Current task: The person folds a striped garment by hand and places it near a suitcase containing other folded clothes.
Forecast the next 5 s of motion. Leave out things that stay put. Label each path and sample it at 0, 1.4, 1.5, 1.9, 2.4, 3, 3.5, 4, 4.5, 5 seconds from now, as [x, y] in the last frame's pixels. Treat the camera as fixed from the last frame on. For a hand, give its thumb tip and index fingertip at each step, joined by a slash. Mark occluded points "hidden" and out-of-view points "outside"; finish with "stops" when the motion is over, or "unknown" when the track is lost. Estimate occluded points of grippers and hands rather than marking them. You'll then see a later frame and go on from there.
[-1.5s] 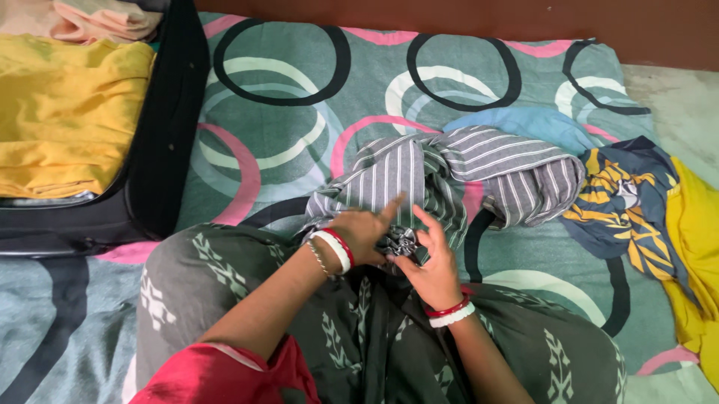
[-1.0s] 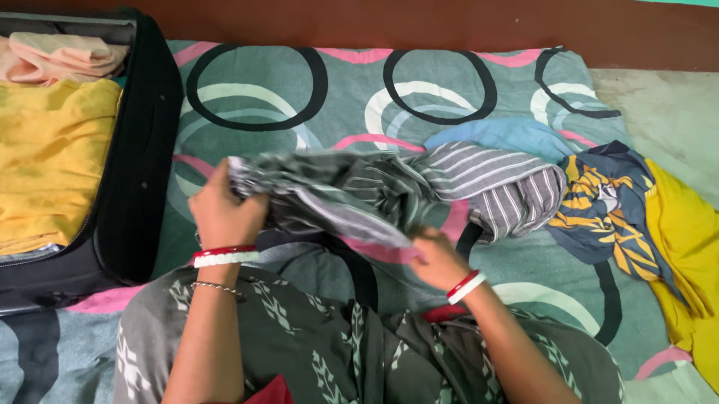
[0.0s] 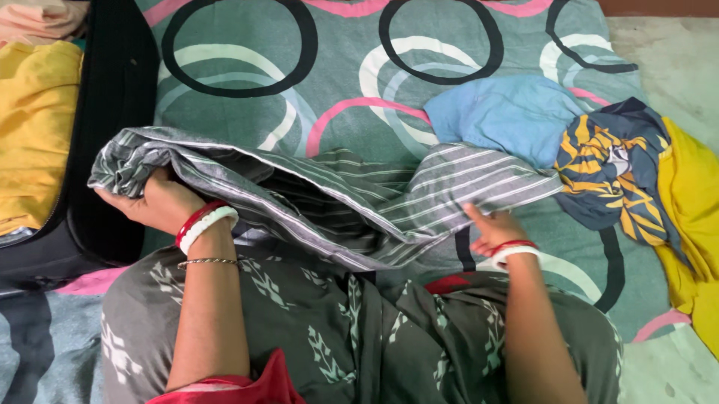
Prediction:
grey striped trousers: [348, 202] [318, 195] [317, 192] [358, 180] [367, 175] [369, 175] [376, 181] stops
left hand: [157, 159]/[111, 150] [88, 189]/[45, 191] [88, 187]/[43, 187] [142, 156]/[100, 143] [157, 154]/[123, 138] [156, 162]/[123, 149] [168, 168]/[118, 155] [185, 169]/[141, 147] [190, 169]/[154, 145] [195, 168]/[159, 146]
right hand: [467, 207]/[477, 228] [465, 211]/[474, 235] [465, 208]/[473, 225] [585, 144]/[584, 136] [534, 184]/[542, 195] [391, 229]/[403, 203] [415, 232]/[419, 222] [400, 221]/[403, 213] [413, 225]/[408, 214] [412, 225]/[409, 215]

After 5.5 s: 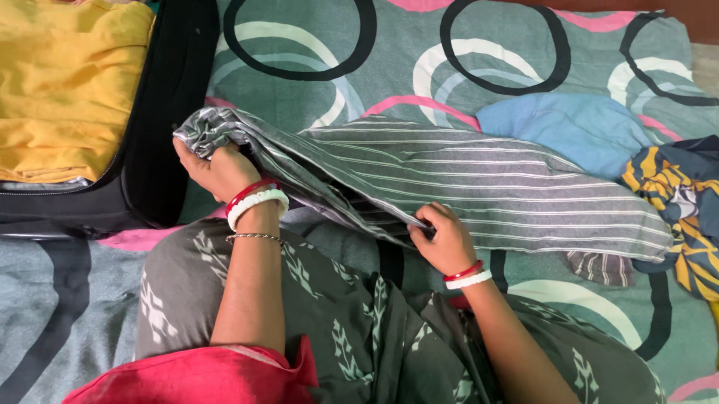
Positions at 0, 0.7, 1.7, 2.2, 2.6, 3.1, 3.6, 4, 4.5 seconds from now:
grey striped trousers: [421, 180] [474, 191] [471, 201] [468, 188] [450, 186] [447, 186] [424, 183] [409, 183] [404, 176]
left hand: [218, 137]/[184, 116] [380, 178]/[401, 128] [368, 184]/[345, 172] [357, 170]/[323, 167] [327, 165]/[306, 156] [323, 173]/[302, 153] [301, 153]/[280, 138] [383, 187]/[367, 134] [414, 229]/[428, 212]
right hand: [407, 231]/[414, 222] [431, 214]/[419, 208] [483, 189]/[488, 183] [466, 192]/[472, 187] [443, 191]/[464, 184] [441, 193]/[458, 188] [444, 198]/[451, 187] [481, 199]/[490, 181] [478, 208]/[491, 183]

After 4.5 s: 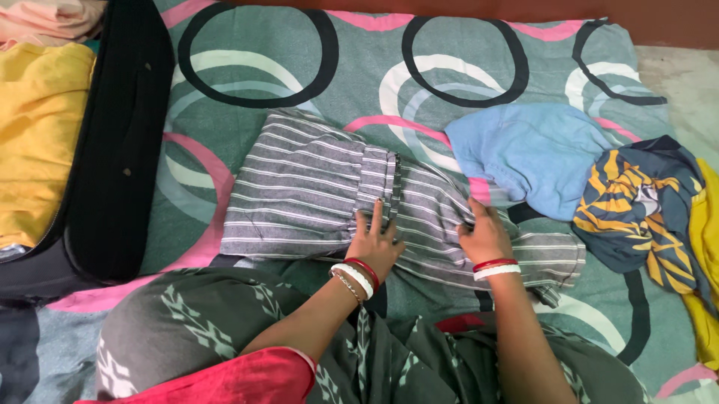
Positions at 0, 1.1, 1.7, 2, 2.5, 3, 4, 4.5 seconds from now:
left hand: [390, 258]/[403, 239] [380, 253]/[391, 233] [353, 190]/[342, 168] [322, 184]/[304, 160] [331, 198]/[315, 173] [328, 199]/[314, 174] [325, 205]/[316, 178] [324, 205]/[316, 177]
right hand: [454, 230]/[465, 204] [514, 215]/[549, 181] [528, 212]/[545, 194] [535, 215]/[566, 194] [521, 196]/[561, 159] [571, 211]/[589, 198] [566, 196]/[579, 186] [571, 218]/[568, 215]

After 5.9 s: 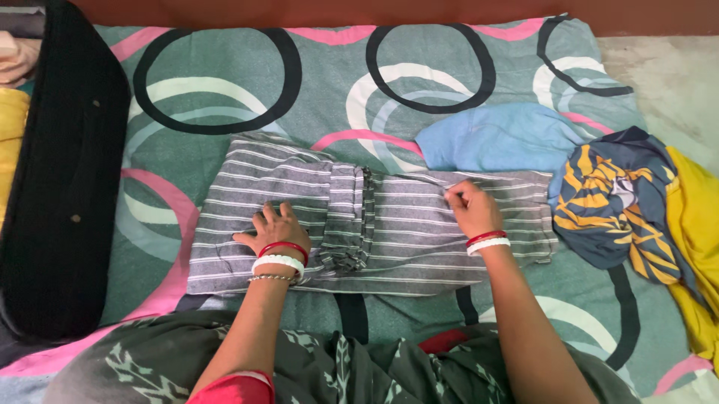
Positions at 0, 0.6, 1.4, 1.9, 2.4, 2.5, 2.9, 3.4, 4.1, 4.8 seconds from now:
grey striped trousers: [354, 222] [354, 218] [355, 219] [353, 218] [357, 204] [357, 204] [355, 213] [363, 213] [368, 228] [366, 226]
left hand: [294, 233]/[284, 204] [297, 230]/[285, 202] [300, 237]/[286, 202] [299, 233]/[286, 203] [292, 229]/[268, 200] [288, 232]/[265, 202] [221, 224]/[193, 206] [212, 225]/[194, 226] [213, 216]/[202, 217] [222, 228]/[194, 222]
right hand: [451, 192]/[456, 191] [485, 192]/[481, 184] [515, 194]/[519, 187] [557, 245]/[561, 231] [553, 202]/[562, 203] [555, 202]/[571, 201] [534, 243]/[547, 247] [546, 244]/[585, 235] [364, 247]/[375, 232] [357, 250]/[366, 251]

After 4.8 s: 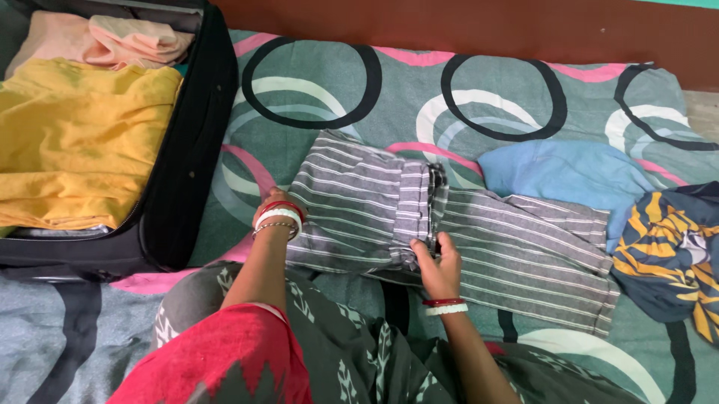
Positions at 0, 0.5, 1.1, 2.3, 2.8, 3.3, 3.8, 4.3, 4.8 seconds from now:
grey striped trousers: [427, 224] [437, 219] [438, 224] [443, 232] [442, 234] [405, 221] [408, 227] [417, 233] [414, 233]
left hand: [298, 207]/[275, 199] [319, 192]/[293, 200] [314, 215]/[308, 211] [408, 262]/[404, 223] [339, 204]/[324, 188] [302, 198]/[275, 181] [359, 222]/[348, 185] [371, 203]/[359, 166] [373, 216]/[358, 185]
right hand: [417, 243]/[425, 247] [474, 242]/[481, 246] [463, 242]/[469, 241] [534, 258]/[554, 259] [527, 261]/[552, 262] [485, 246]/[501, 238] [517, 248]/[533, 245] [496, 240]/[527, 211] [476, 240]/[500, 220]

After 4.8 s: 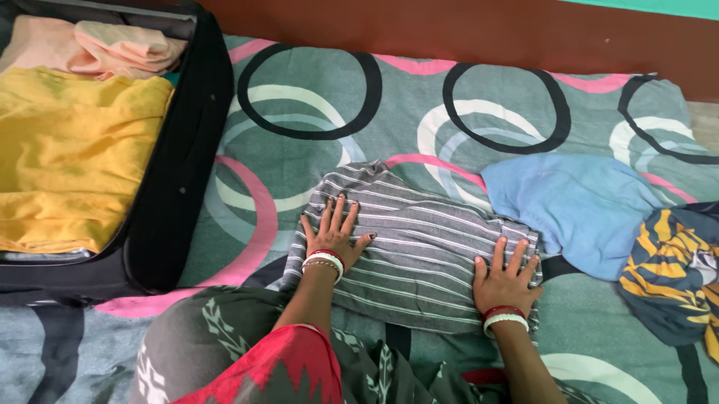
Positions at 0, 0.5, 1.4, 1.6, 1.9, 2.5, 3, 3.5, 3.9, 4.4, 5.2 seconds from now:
grey striped trousers: [413, 252] [425, 248] [421, 259] [436, 257] [442, 256] [428, 256] stops
left hand: [371, 236]/[355, 202] [360, 236]/[356, 212] [374, 266]/[360, 229] [362, 269]/[343, 238] [367, 279]/[346, 252] [329, 234]/[314, 223] [328, 242]/[308, 228] [326, 224]/[308, 218] [330, 226]/[308, 214] [326, 228]/[310, 219] [327, 225]/[315, 213]
right hand: [478, 260]/[502, 239] [491, 255]/[516, 232] [399, 217]/[412, 200] [359, 170]/[368, 162] [357, 174]/[361, 173] [354, 163]/[357, 163] [371, 174]/[367, 164] [407, 228]/[422, 207] [408, 218]/[427, 197] [397, 209]/[419, 190] [343, 250]/[358, 222]

